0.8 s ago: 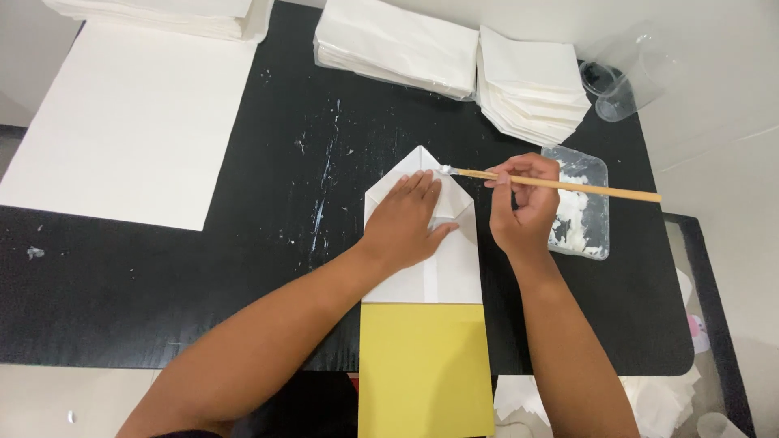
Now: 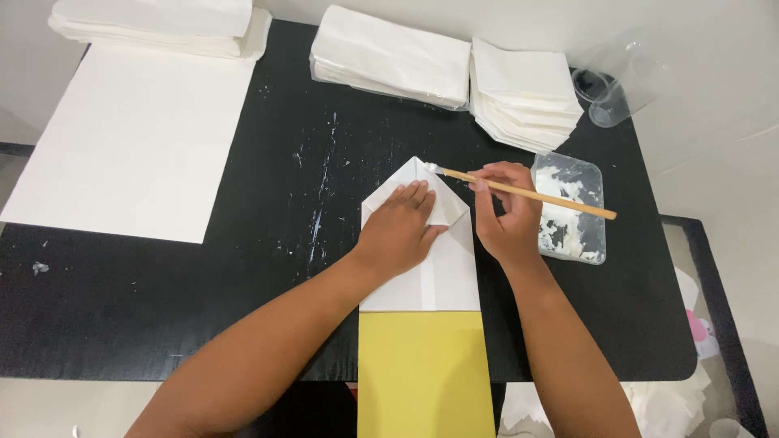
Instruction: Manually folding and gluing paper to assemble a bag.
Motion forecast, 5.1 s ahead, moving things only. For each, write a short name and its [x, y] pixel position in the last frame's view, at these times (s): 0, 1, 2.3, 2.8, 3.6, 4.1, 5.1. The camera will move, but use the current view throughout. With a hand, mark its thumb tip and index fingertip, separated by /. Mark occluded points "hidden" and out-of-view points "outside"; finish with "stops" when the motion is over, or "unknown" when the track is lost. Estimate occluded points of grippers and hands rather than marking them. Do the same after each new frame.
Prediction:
wooden glue brush: [521, 191] [526, 188] [616, 164] [604, 161] stops
left hand: [444, 227]/[432, 195] [440, 227]/[433, 200] [430, 195]/[433, 188] [417, 195]/[393, 152] [411, 201]/[404, 150] [412, 207]/[407, 148] [413, 213]/[410, 146]
right hand: [481, 181]/[487, 169] [481, 174]/[489, 168] [597, 167]/[639, 154] [599, 173]/[615, 155] [432, 183]/[443, 159] [420, 182]/[433, 165] [417, 182]/[423, 172]

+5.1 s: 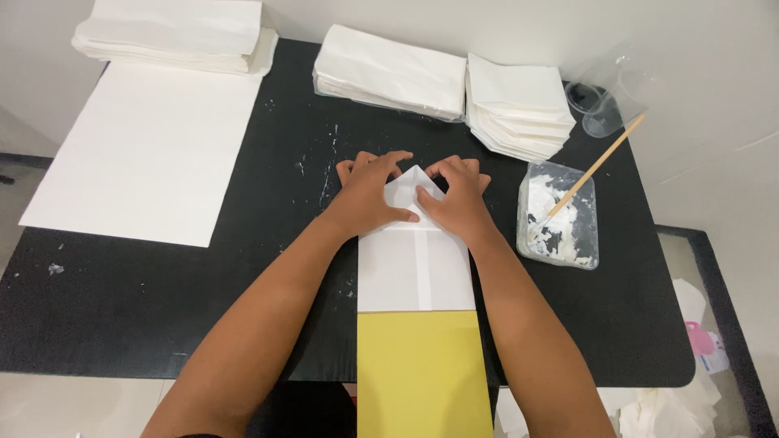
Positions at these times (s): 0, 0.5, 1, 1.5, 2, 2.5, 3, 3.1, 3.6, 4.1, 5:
left hand: [413, 220]/[410, 157] [411, 221]/[413, 164] [409, 233]/[414, 206] [409, 232]/[401, 201] [406, 233]/[399, 205] [401, 223]/[399, 202] [407, 228]/[404, 208] [406, 229]/[404, 210] [404, 228]/[401, 209] [397, 223]/[394, 202] [390, 236]/[391, 204]
right hand: [418, 192]/[424, 182] [421, 196]/[424, 172] [438, 208]/[421, 204] [443, 204]/[427, 207] [437, 209]/[426, 213] [441, 201]/[429, 204] [439, 204]/[430, 206] [437, 210]/[425, 216] [431, 214]/[418, 216] [436, 204]/[425, 209] [423, 234]/[413, 205]

